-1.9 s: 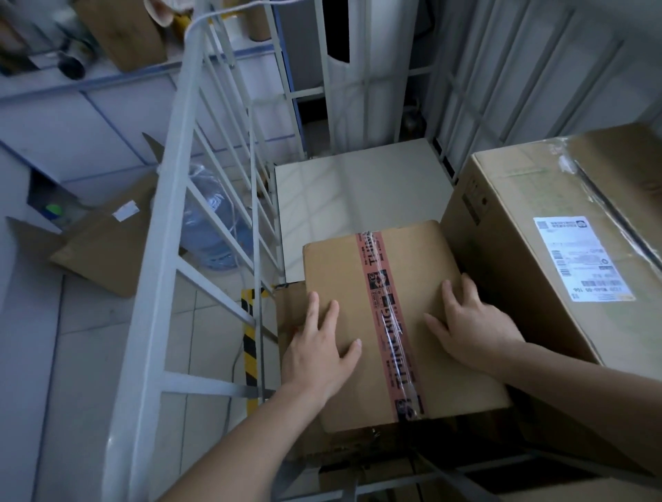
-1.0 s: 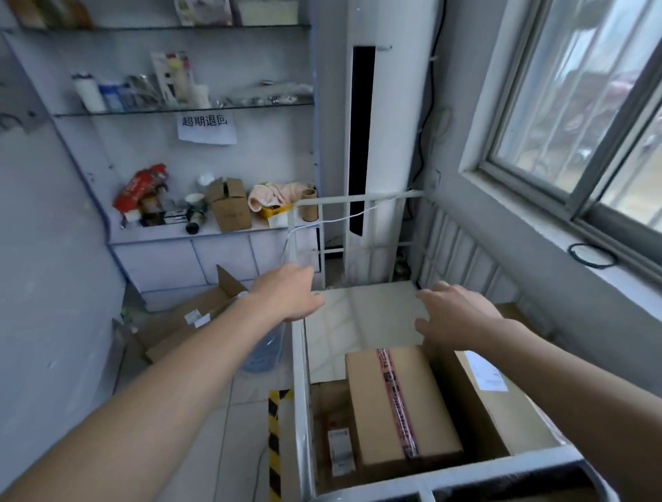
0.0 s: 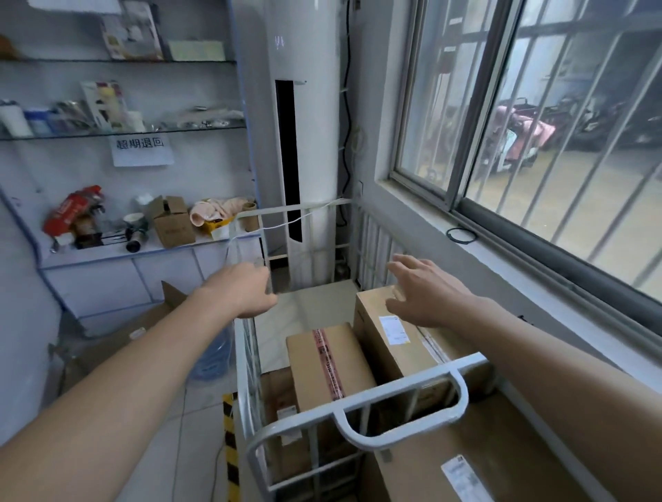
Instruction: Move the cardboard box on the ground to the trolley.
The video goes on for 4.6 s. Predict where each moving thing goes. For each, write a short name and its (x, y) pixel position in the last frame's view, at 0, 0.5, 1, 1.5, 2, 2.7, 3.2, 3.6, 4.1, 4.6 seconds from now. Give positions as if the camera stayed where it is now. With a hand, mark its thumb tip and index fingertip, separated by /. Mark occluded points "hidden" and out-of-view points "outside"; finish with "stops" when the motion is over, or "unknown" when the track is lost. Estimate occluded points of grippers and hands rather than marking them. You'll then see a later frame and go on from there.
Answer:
left hand: (272, 292)/(262, 277) (266, 378)/(252, 354) (226, 442)/(213, 413) outside/(192, 476) outside outside outside outside outside outside
right hand: (383, 298)/(385, 260) (417, 358)/(408, 308) (416, 448)/(410, 375) outside outside outside outside outside outside outside

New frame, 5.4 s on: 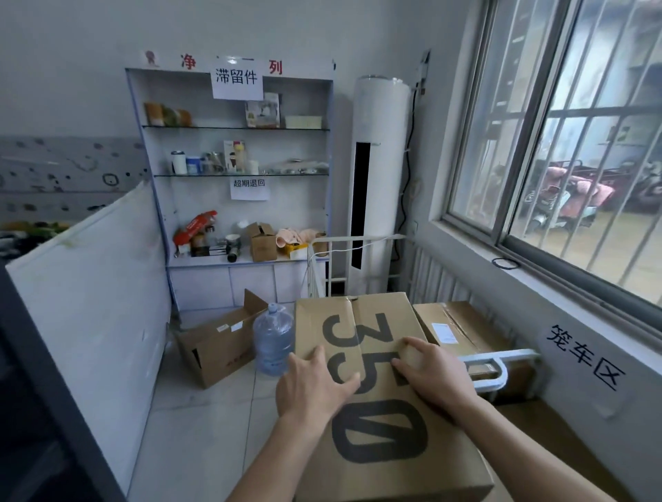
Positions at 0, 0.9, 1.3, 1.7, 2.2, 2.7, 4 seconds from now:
shoe box printed 350: (370, 383) (380, 353) (412, 324) (443, 282) (456, 243) (420, 236) (408, 335)
left hand: (362, 368)/(323, 345) (358, 329)/(330, 326) (386, 304)/(364, 302) (420, 266)/(400, 261) (435, 230)/(417, 232) (403, 228)/(390, 231) (395, 321)/(382, 315)
right hand: (392, 357)/(401, 333) (403, 321)/(415, 304) (432, 301)/(441, 286) (457, 266)/(463, 257) (468, 232)/(473, 228) (430, 227)/(434, 222) (423, 325)/(422, 318)

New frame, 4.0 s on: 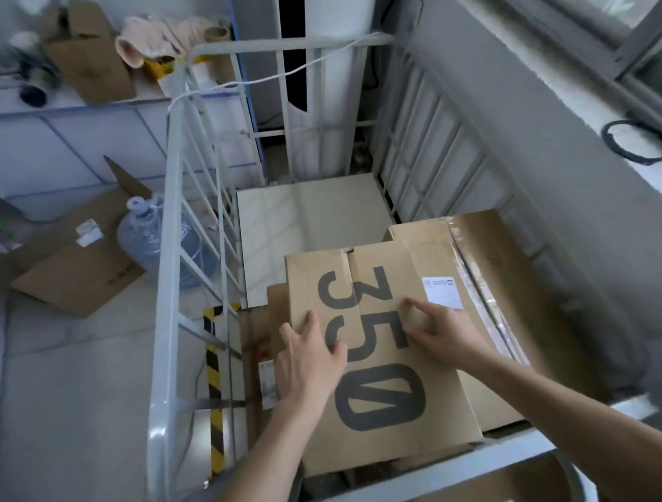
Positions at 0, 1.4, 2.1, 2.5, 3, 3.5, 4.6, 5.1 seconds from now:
shoe box printed 350: (367, 352) (361, 345) (364, 479) stops
left hand: (338, 330)/(309, 303) (324, 312)/(306, 283) (278, 268)/(254, 228) (237, 380)/(227, 309) outside/(456, 465) unknown
right hand: (405, 324)/(406, 296) (403, 312)/(400, 283) (506, 283)/(493, 222) (553, 445)/(543, 341) outside unknown

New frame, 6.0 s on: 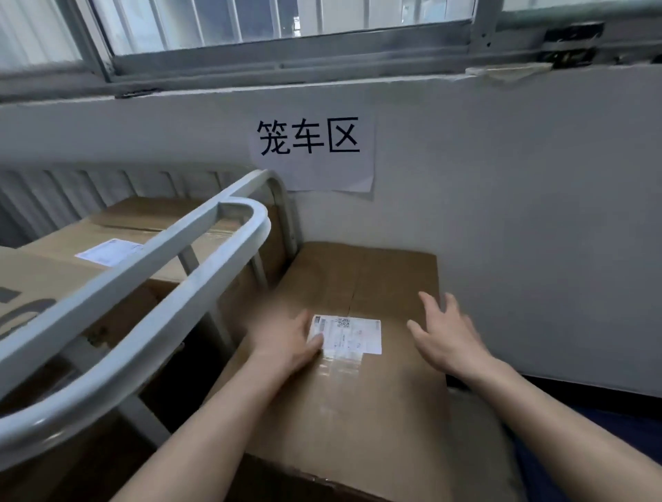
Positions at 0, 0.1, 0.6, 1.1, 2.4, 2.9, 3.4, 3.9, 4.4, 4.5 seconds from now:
large cardboard box with white label: (349, 347) (348, 347) (348, 349) (349, 348) (450, 315) outside outside outside hidden hidden
left hand: (319, 333)/(304, 312) (321, 336)/(304, 313) (312, 334)/(293, 307) (315, 336)/(293, 307) (419, 281)/(362, 263) outside unknown
right hand: (410, 320)/(422, 292) (402, 331)/(414, 306) (393, 339)/(408, 319) (395, 343)/(410, 321) (525, 287)/(532, 278) outside unknown

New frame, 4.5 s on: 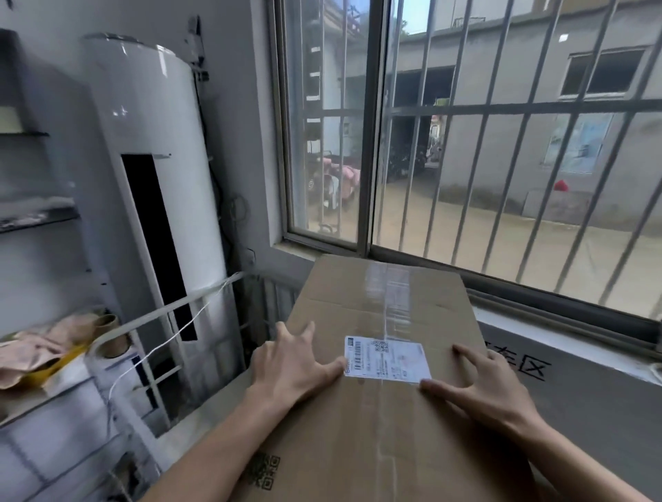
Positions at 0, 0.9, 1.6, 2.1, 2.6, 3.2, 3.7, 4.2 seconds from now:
large cardboard box with white label: (385, 371) (334, 319) (333, 289) (262, 278) (248, 275) (275, 283) (276, 279) (266, 296)
left hand: (348, 355)/(310, 318) (310, 317)/(285, 292) (313, 289)/(295, 270) (257, 279)/(252, 263) (248, 274)/(247, 262) (267, 278)/(264, 269) (266, 273)/(264, 265) (262, 290)/(257, 277)
right hand: (422, 384)/(451, 344) (359, 335)/(393, 311) (357, 302)/(390, 287) (284, 291)/(330, 285) (265, 285)/(316, 286) (295, 296)/(336, 292) (294, 289)/(336, 292) (278, 309)/(318, 307)

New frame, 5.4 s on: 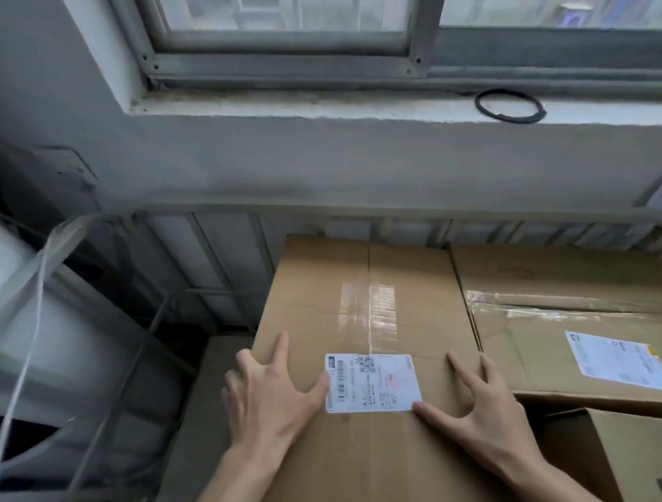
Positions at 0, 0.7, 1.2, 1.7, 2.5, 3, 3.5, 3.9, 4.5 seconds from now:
large cardboard box with white label: (370, 385) (353, 420) (353, 425) (352, 431) (367, 489) stops
left hand: (329, 369)/(277, 325) (335, 413)/(291, 380) (340, 431)/(300, 393) (334, 440)/(299, 396) (301, 403)/(277, 360) unknown
right hand: (416, 411)/(445, 347) (381, 421)/(407, 394) (362, 437)/(368, 426) (381, 436)/(387, 411) (390, 360)/(384, 324) unknown

